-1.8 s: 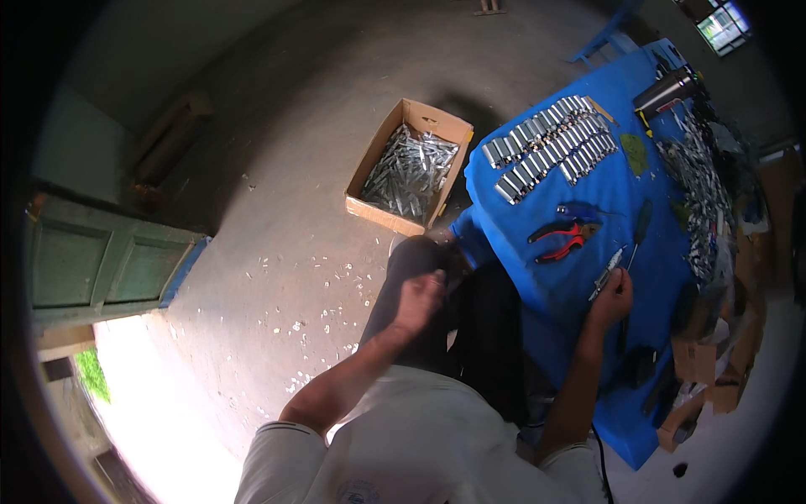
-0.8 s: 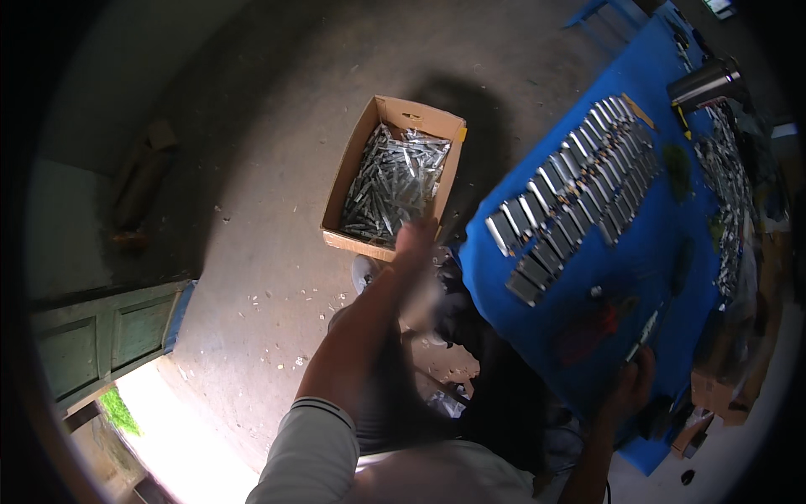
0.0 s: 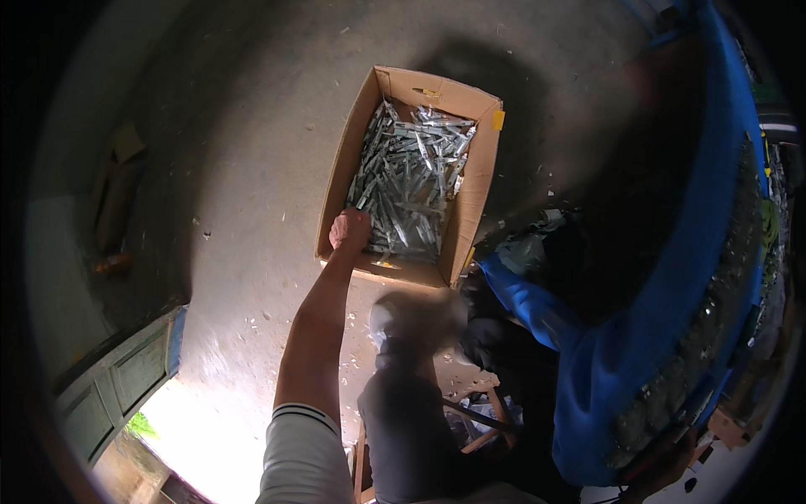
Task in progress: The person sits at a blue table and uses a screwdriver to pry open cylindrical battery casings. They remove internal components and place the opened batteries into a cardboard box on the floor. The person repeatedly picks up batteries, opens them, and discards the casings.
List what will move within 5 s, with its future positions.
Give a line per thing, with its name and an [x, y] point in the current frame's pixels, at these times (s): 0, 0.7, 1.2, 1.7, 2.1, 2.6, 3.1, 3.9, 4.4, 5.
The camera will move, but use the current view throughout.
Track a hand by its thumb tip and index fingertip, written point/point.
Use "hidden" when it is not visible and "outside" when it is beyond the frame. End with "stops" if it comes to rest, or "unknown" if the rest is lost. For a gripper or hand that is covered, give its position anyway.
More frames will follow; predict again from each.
slim silver battery assembly: hidden hidden [377, 206] [445, 433] outside outside outside [628, 495] [621, 499] [621, 497]
left hand: [364, 215]/[357, 222] [375, 220]/[367, 215] [347, 189]/[351, 197] [369, 419]/[397, 418] outside outside outside outside outside outside
right hand: [690, 445]/[691, 425] [693, 449]/[701, 431] [675, 445]/[685, 428] [643, 492]/[668, 479] outside [648, 503]/[645, 496] [652, 497]/[646, 493] [657, 483]/[642, 480] [646, 493]/[639, 486] [641, 494]/[645, 483]

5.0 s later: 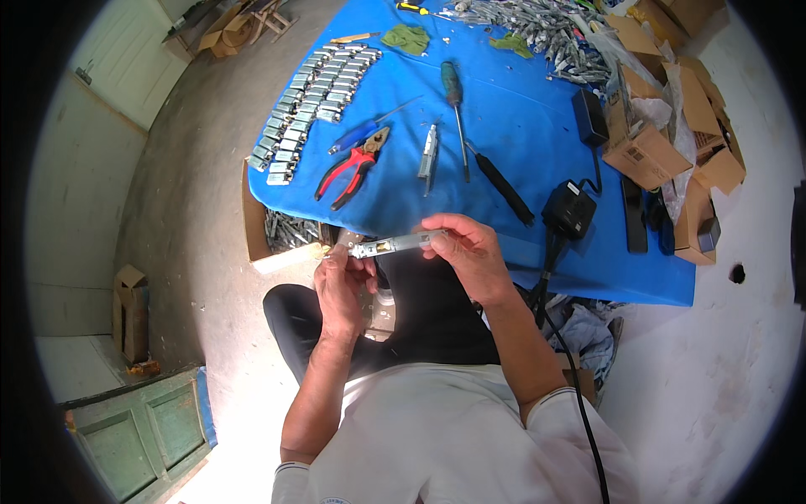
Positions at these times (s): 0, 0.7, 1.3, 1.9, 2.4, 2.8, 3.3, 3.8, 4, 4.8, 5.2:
slim silver battery assembly: [393, 243] [385, 244] [389, 246] [395, 244] [382, 252] [376, 251] [418, 246] [425, 247] [425, 246] [290, 263] [272, 252]
left hand: [337, 246]/[353, 267] [335, 245]/[351, 272] [338, 247]/[350, 273] [347, 245]/[360, 270] [339, 247]/[352, 272] [337, 246]/[350, 271] [355, 257]/[369, 278] [348, 259]/[370, 285] [346, 259]/[370, 287] [250, 277]/[267, 287] [218, 223]/[234, 233]
right hand: [435, 236]/[424, 224] [445, 213]/[422, 232] [437, 216]/[426, 240] [446, 215]/[431, 229] [434, 224]/[423, 238] [428, 224]/[423, 239] [433, 231]/[427, 237] [428, 239]/[420, 241] [423, 241]/[417, 244] [445, 224]/[445, 214] [456, 245]/[460, 231]

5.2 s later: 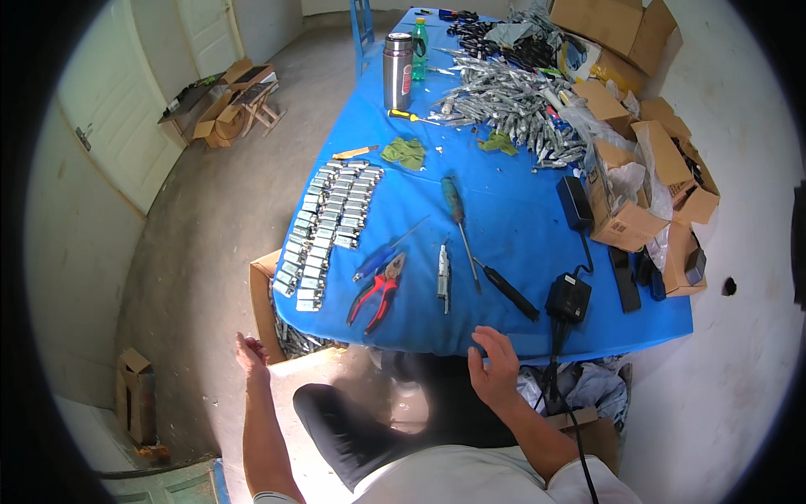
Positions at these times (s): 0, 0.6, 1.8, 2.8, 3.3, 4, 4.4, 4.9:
slim silver battery assembly: [284, 355] [257, 339] [257, 339] [257, 339] [247, 363] hidden hidden hidden
left hand: [235, 333]/[252, 342] [341, 381]/[352, 392] [267, 353]/[268, 360] [278, 361]/[279, 366] [263, 387]/[268, 389] [268, 339]/[280, 343] [343, 352]/[348, 370] [439, 279]/[432, 292]
right hand: [475, 348]/[477, 337] [479, 381]/[476, 372] [515, 280]/[519, 255] [504, 267]/[519, 243] [517, 281]/[525, 259] [463, 295]/[470, 277] [447, 282]/[454, 267] [464, 383]/[464, 356]

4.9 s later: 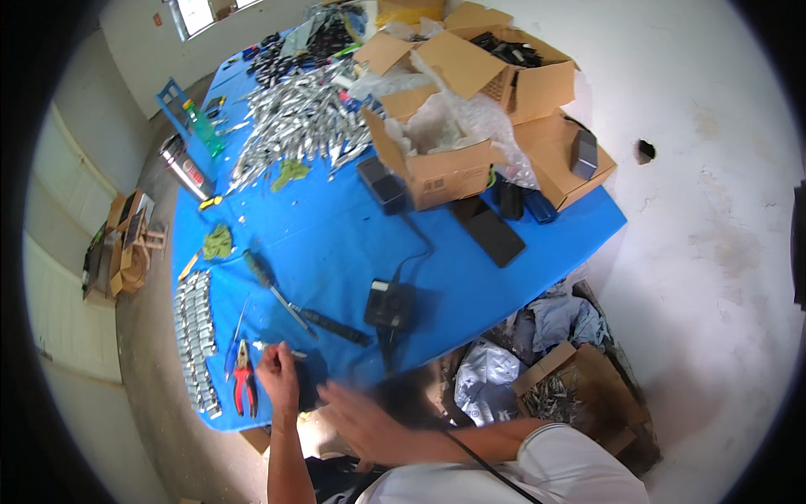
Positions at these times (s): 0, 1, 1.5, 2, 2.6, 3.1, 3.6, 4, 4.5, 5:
right hand: [343, 428]/[325, 408] [476, 201]/[476, 194] [475, 204]/[479, 189] [513, 98]/[524, 78] [520, 85]/[527, 71] [527, 93]/[541, 74] [453, 188]/[449, 167] [475, 200]/[469, 186] [468, 204]/[450, 177] [474, 212]/[456, 193]

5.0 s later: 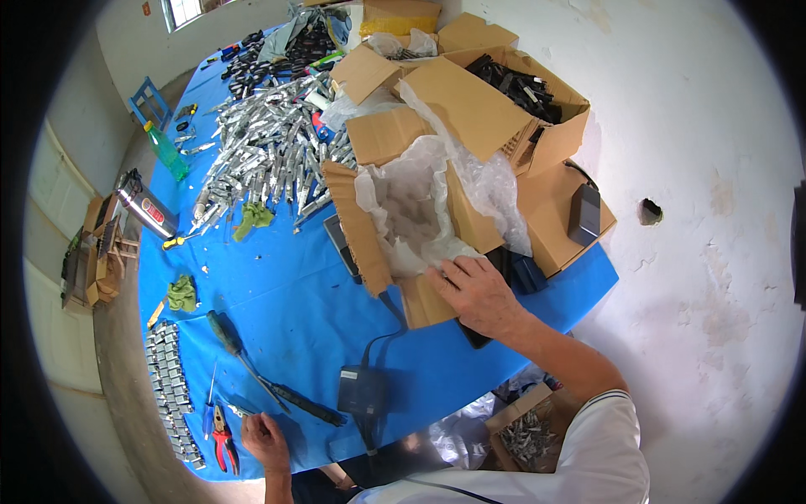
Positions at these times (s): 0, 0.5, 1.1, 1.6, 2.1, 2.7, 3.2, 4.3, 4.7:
slim silver battery assembly: [241, 412] [241, 412] [241, 412] [241, 412] [241, 412] [241, 412] [259, 416] [267, 436] [268, 433]
small cardboard box with white plastic lining: [409, 218] [409, 195] stops
black electronic device with cables: [361, 391] [361, 391] [361, 391] [375, 381] [425, 345] stops
left hand: [263, 414]/[265, 424] [265, 413]/[267, 422] [268, 409]/[270, 418] [266, 408]/[266, 414] [267, 412]/[269, 415] [256, 413]/[265, 420] [230, 426]/[249, 428] [232, 435]/[263, 431] [233, 434]/[270, 436]
right hand: [458, 291]/[439, 271] [456, 257]/[431, 234] [430, 370]/[434, 336] [392, 398]/[393, 345] [467, 347]/[470, 316] [403, 476]/[412, 477] [285, 426]/[285, 415] [285, 428]/[281, 421] [283, 415]/[287, 421]

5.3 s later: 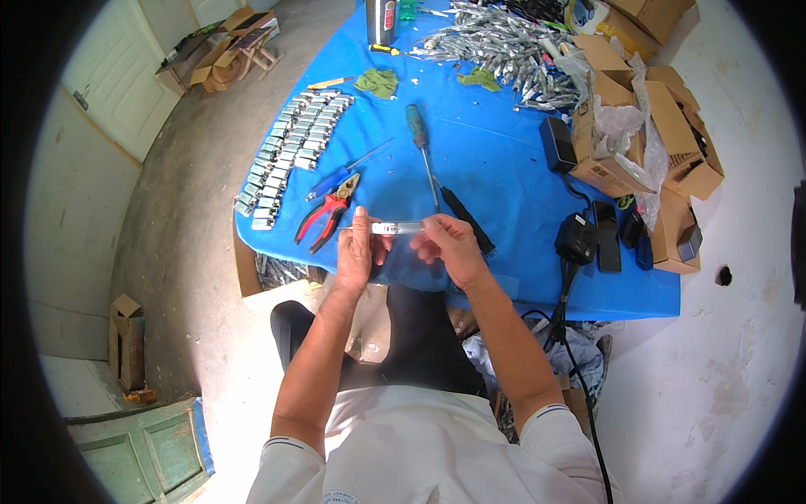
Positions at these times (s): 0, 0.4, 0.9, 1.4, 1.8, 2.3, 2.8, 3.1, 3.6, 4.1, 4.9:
slim silver battery assembly: [397, 228] [398, 229] [394, 231] [393, 233] [399, 232] [365, 236] [356, 239] [355, 239] [361, 242] [371, 238] [378, 249]
left hand: [357, 208]/[388, 237] [363, 209]/[387, 240] [372, 211]/[390, 241] [368, 212]/[390, 243] [354, 207]/[378, 239] [332, 204]/[359, 231] [333, 208]/[359, 227] [335, 208]/[358, 230] [338, 205]/[363, 227] [342, 208]/[373, 226] [399, 227]/[409, 240]
right hand: [428, 221]/[419, 231] [428, 224]/[420, 227] [431, 223]/[422, 226] [433, 231]/[423, 222] [416, 244]/[412, 227] [369, 254]/[373, 233] [363, 257]/[367, 234] [361, 255]/[366, 235] [370, 253]/[375, 234] [398, 249]/[403, 233] [438, 247]/[438, 232]

